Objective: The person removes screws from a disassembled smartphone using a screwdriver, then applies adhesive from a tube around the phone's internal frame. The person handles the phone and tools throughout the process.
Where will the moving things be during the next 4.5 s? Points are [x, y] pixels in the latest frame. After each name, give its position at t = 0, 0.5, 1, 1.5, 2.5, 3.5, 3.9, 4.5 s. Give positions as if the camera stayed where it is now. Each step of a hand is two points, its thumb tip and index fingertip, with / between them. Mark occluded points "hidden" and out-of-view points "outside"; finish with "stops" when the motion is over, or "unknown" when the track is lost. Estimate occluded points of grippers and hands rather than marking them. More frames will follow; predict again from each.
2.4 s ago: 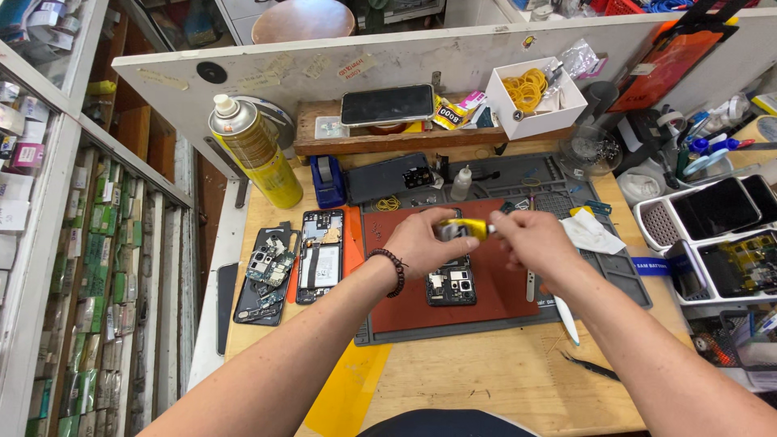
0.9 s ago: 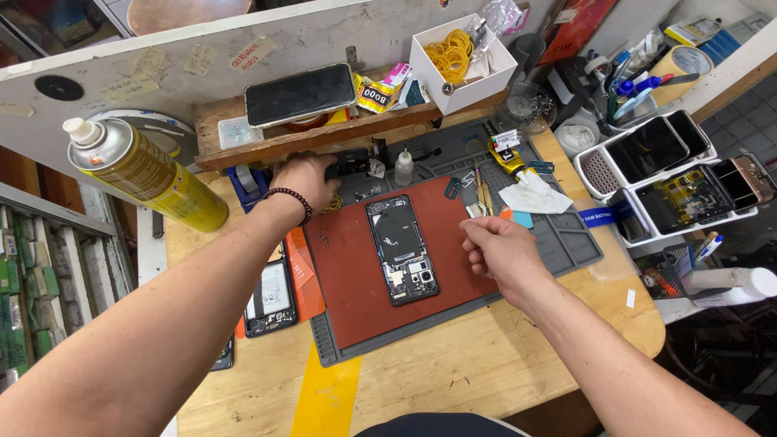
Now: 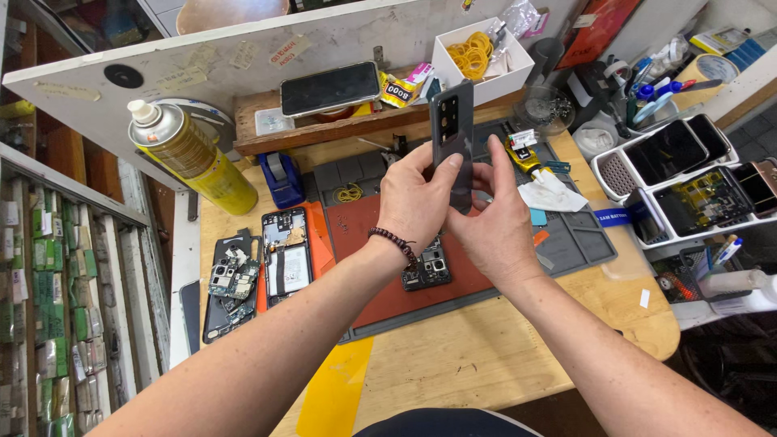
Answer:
smartphone body: [426, 262] [424, 225] [438, 219] [431, 236] [426, 237] [426, 222] [430, 211] [419, 210]
gray phone back cover: [453, 146] [529, 183] [538, 178] [473, 196] [424, 235] [424, 220] [429, 210] [417, 209]
left hand: [459, 155]/[460, 143] [451, 239]/[394, 180] [448, 246]/[412, 179] [400, 207]/[375, 157] [373, 235]/[375, 226] [409, 202]/[408, 201] [405, 175]/[410, 170] [400, 175]/[405, 169]
right hand: [436, 203]/[496, 137] [500, 222]/[555, 169] [510, 221]/[561, 168] [482, 243]/[500, 170] [462, 257]/[416, 202] [434, 268]/[446, 211] [448, 207]/[443, 216] [437, 205]/[429, 210]

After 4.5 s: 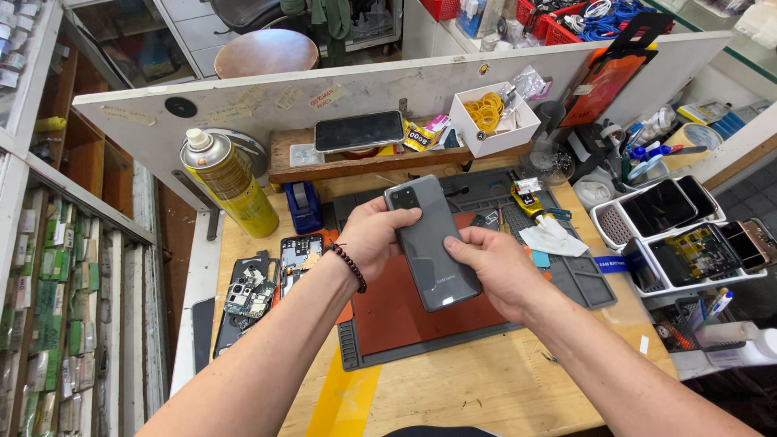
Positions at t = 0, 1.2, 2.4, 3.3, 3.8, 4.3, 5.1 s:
smartphone body: [432, 243] [409, 266] [461, 238] [413, 211] [438, 222] [451, 243] [425, 228]
gray phone back cover: [432, 242] [409, 265] [461, 237] [412, 209] [437, 221] [451, 242] [425, 228]
yellow rubber band: hidden hidden [480, 160] [400, 213] [461, 228] [468, 266] [442, 253]
left hand: [416, 210]/[420, 204] [409, 246]/[418, 247] [472, 214]/[487, 198] [390, 181]/[404, 180] [416, 197]/[444, 188] [437, 201]/[448, 200] [412, 190]/[426, 189]
right hand: [449, 240]/[440, 244] [477, 187]/[484, 197] [490, 162]/[485, 169] [440, 283]/[445, 262] [474, 248]/[460, 252] [465, 187]/[460, 198] [490, 120]/[481, 107]

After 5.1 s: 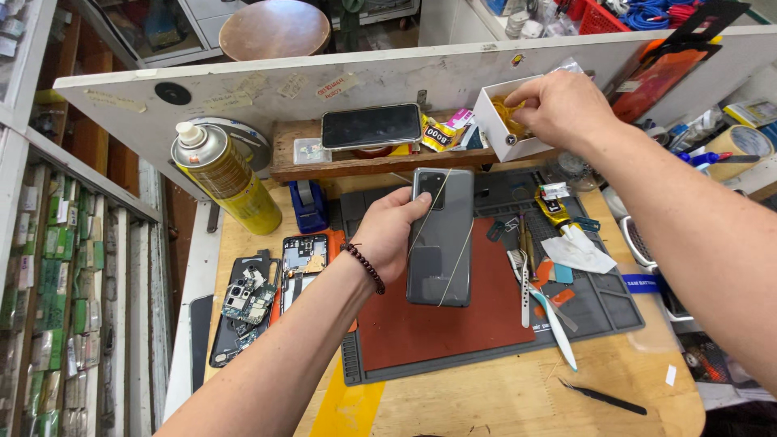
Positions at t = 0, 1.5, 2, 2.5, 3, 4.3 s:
smartphone body: [439, 238] [438, 229] [447, 245] [466, 256] [461, 267] [448, 213]
gray phone back cover: [439, 237] [438, 228] [448, 244] [466, 255] [461, 266] [448, 211]
yellow rubber band: [456, 265] [444, 267] [460, 267] [480, 281] [475, 295] [453, 243]
yellow rubber band: hidden [452, 220] [433, 254] [449, 267] [445, 278] [473, 215]
left hand: [427, 194]/[443, 193] [428, 183]/[441, 168] [430, 202]/[446, 192] [458, 207]/[464, 199] [459, 222]/[467, 222] [440, 201]/[438, 182]
right hand: [517, 116]/[509, 101] [474, 262]/[481, 263] [498, 257]/[486, 253] [486, 172]/[466, 169] [472, 187]/[467, 201] [498, 245]/[477, 254]

